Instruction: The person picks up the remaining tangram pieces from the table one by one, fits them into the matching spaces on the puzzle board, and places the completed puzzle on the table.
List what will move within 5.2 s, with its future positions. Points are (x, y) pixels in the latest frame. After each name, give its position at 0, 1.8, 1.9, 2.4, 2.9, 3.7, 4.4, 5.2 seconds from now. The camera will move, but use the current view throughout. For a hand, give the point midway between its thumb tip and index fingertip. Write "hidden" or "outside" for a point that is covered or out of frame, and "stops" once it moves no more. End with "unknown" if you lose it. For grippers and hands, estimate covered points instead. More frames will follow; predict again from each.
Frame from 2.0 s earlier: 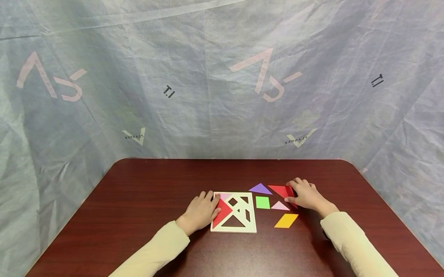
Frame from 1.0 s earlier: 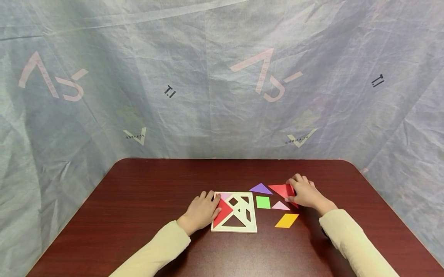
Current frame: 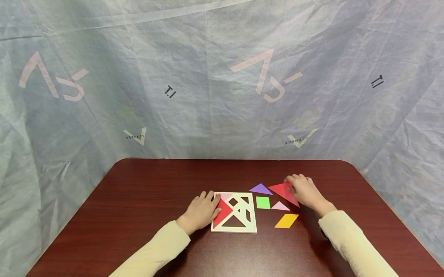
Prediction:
large red triangle tangram piece: (286, 192) (280, 192) (278, 193) (270, 197) (258, 203) (242, 215) (237, 220) (234, 222)
right hand: (288, 188) (284, 186) (283, 186) (274, 191) (263, 196) (247, 206) (241, 211) (235, 213)

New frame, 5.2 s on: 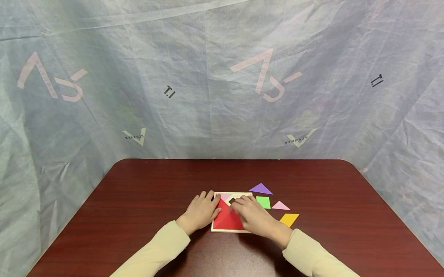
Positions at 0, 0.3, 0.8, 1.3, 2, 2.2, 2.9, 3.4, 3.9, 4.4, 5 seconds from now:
right hand: (236, 213) (235, 213) (235, 213) (234, 213) (234, 216) (234, 217) (233, 219) (234, 220) (236, 217) (243, 213) (256, 208)

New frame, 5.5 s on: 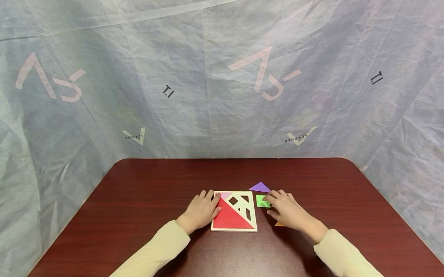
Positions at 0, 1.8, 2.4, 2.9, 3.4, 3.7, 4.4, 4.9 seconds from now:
orange parallelogram tangram piece: (280, 224) (280, 224) (287, 217) stops
right hand: (266, 208) (284, 222) (287, 221) (288, 221) (289, 221) (289, 220) (288, 220) (290, 216)

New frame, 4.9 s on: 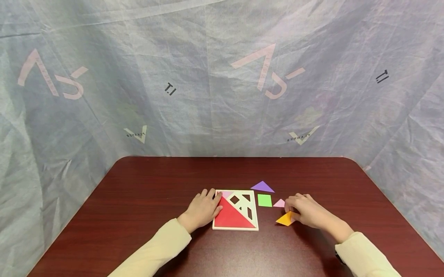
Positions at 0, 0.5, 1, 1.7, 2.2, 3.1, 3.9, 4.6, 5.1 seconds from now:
orange parallelogram tangram piece: (287, 219) (286, 217) (283, 213) (280, 209) (275, 208) (265, 209) (257, 208) (253, 211) (253, 212)
right hand: (291, 216) (291, 217) (289, 214) (286, 210) (280, 208) (271, 207) (263, 207) (259, 208) (258, 208)

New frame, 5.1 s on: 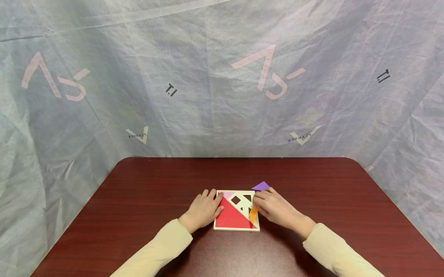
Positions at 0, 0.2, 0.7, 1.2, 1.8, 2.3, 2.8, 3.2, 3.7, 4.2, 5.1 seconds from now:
right hand: (259, 208) (258, 207) (255, 206) (256, 208) (255, 209) (254, 210) (255, 211) (252, 213) stops

